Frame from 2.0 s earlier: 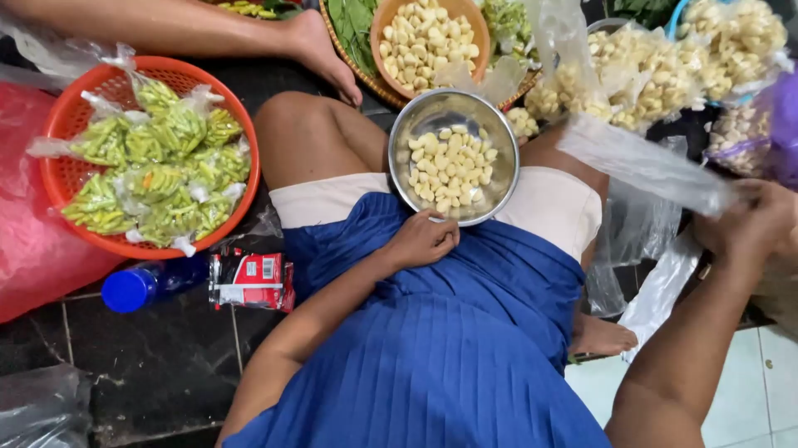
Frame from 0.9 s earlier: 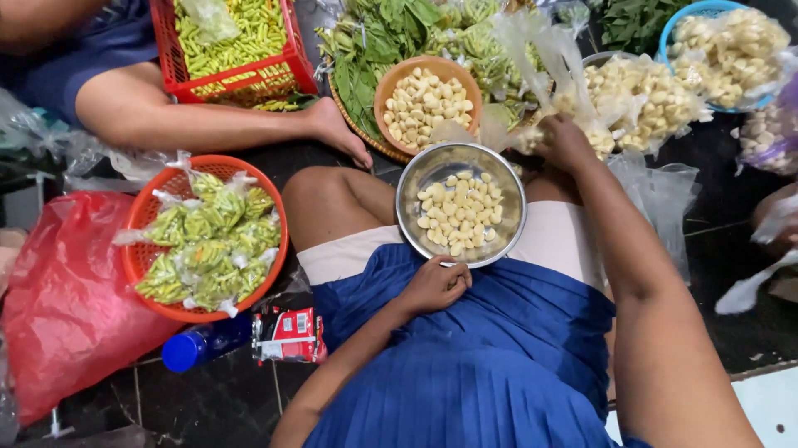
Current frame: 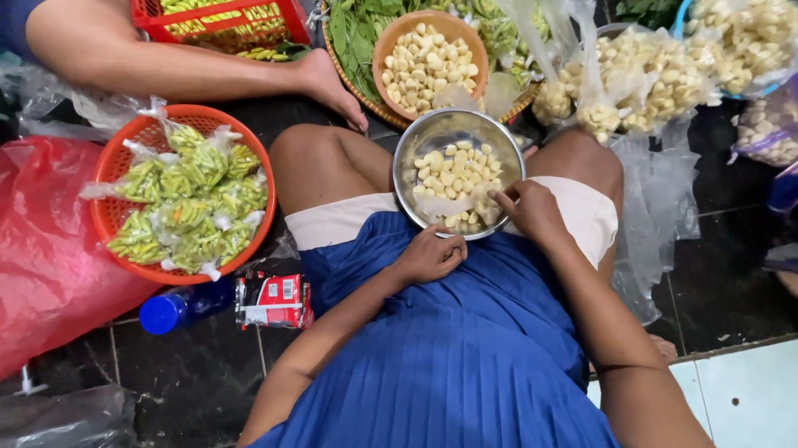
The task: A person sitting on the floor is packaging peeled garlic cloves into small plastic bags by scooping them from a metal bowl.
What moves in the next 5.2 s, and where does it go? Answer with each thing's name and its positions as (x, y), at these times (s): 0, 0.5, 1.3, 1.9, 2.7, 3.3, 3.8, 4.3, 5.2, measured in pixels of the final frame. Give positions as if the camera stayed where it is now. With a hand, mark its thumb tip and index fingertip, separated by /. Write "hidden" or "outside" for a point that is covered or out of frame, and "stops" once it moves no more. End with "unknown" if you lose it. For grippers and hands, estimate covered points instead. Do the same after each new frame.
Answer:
clear plastic garlic bag: (464, 205) (485, 188) (513, 151) (661, 162) hidden hidden hidden hidden hidden
clear plastic garlic bag: (596, 105) (596, 105) (596, 105) (596, 105) (645, 85) (470, 203) (472, 189) (543, 167) hidden
right hand: (495, 196)/(507, 199) (525, 166)/(523, 166) (566, 96)/(567, 85) (794, 162)/(788, 162) (585, 117)/(620, 93) (512, 229)/(507, 211) (503, 187)/(505, 184) (529, 142)/(529, 137) unknown

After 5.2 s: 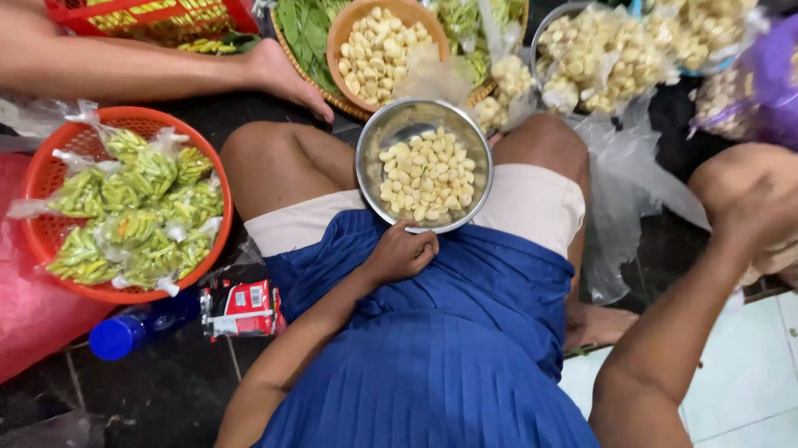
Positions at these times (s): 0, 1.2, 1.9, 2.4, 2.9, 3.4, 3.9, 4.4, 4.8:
clear plastic garlic bag: (509, 67) (448, 171) (432, 187) (385, 180) (360, 169) (415, 156) (650, 162) (671, 188) (671, 188)

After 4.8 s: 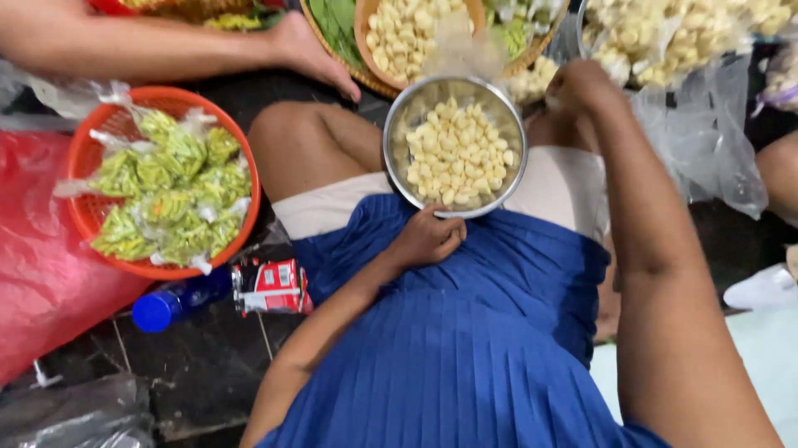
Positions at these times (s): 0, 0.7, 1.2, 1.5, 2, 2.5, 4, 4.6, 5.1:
clear plastic garlic bag: (544, 75) (497, 203) (452, 173) (452, 167) (454, 165) (481, 214) hidden hidden hidden
clear plastic garlic bag: hidden (517, 94) (517, 94) (517, 94) (517, 94) (517, 94) (496, 72) (464, 184) (472, 177)
right hand: (558, 104)/(550, 93) (506, 151)/(489, 107) (489, 197)/(494, 189) (481, 177)/(492, 163) (513, 160)/(504, 160) (564, 161)/(553, 158) (508, 96)/(514, 74) (493, 209)/(500, 173) (505, 187)/(524, 151)

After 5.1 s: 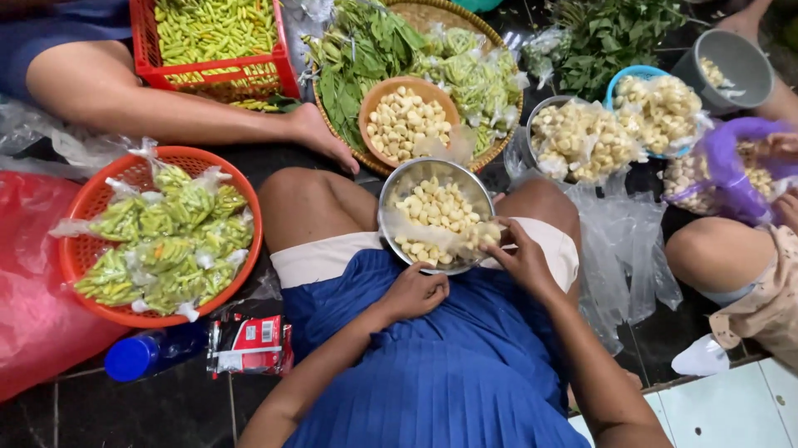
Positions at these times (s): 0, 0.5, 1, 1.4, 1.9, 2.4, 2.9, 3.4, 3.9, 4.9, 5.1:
clear plastic garlic bag: (454, 239) (446, 228) (445, 224) (450, 230) (465, 205) (500, 191) (639, 269) hidden hidden hidden hidden
clear plastic garlic bag: hidden hidden hidden hidden hidden hidden hidden (464, 191) (495, 155) (448, 229) (457, 200)
right hand: (481, 250)/(495, 220) (475, 244)/(486, 233) (487, 209)/(492, 212) (486, 208)/(489, 206) (508, 193)/(516, 194) (561, 181)/(563, 186) (660, 288)/(682, 281) (478, 208)/(478, 202) (512, 182)/(520, 172) (494, 212)/(490, 216) (513, 185)/(508, 182)

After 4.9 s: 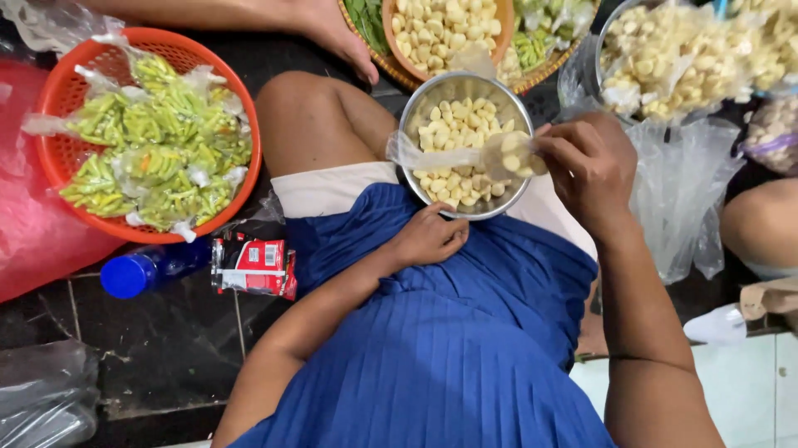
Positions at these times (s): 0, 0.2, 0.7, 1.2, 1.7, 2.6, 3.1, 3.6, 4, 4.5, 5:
clear plastic garlic bag: (480, 156) (500, 121) (557, 119) (685, 138) (680, 188) hidden hidden hidden hidden hidden hidden
clear plastic garlic bag: (499, 65) (499, 65) (499, 65) (499, 65) (499, 65) (594, 126) (475, 176) (481, 178) (500, 142) (537, 149) (525, 165)
left hand: (464, 233)/(468, 230) (462, 225)/(462, 236) (462, 228)/(461, 237) (460, 229)/(460, 237) (457, 226)/(459, 233) (457, 232)/(455, 234) (450, 237)/(440, 234) (458, 239)/(448, 237) (456, 234)/(455, 238) stops
right hand: (543, 140)/(536, 144) (583, 108)/(578, 104) (640, 74)/(637, 65) (726, 200)/(782, 185) (611, 123)/(606, 99) (610, 84)/(599, 70) (509, 151)/(509, 134) (502, 153)/(510, 153) (560, 127)/(563, 127) (589, 126)/(594, 124) (586, 125)/(587, 122)

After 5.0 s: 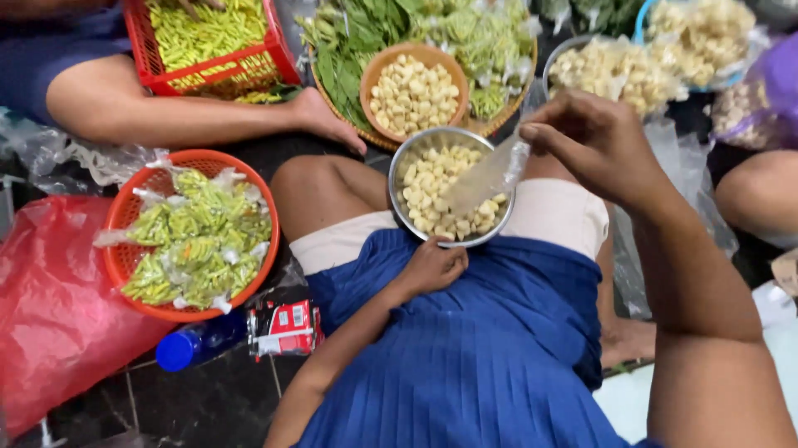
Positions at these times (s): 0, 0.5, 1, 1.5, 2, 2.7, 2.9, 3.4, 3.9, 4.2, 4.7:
clear plastic garlic bag: (489, 174) (667, 138) (675, 175) hidden hidden hidden hidden hidden hidden hidden hidden
clear plastic garlic bag: hidden hidden hidden (598, 94) (474, 266) (468, 259) (454, 243) (491, 225) (475, 191) (476, 192) (473, 183)
left hand: (461, 259)/(465, 265) (462, 255)/(465, 259) (461, 255)/(463, 259) (460, 254)/(460, 257) (454, 260)/(454, 257) (458, 260)/(455, 259) (451, 254)/(450, 259) (452, 238)/(454, 229) (463, 255)/(469, 256) (467, 253)/(475, 256) (468, 249)/(474, 257)
right hand: (525, 132)/(527, 130) (749, 185)/(758, 169) (693, 159)/(686, 133) (608, 94)/(615, 79) (453, 253)/(450, 246) (453, 216)/(450, 210) (457, 230)/(455, 176) (507, 261)/(514, 225) (489, 214)/(499, 195) (493, 201)/(502, 191) (513, 177)/(515, 175)

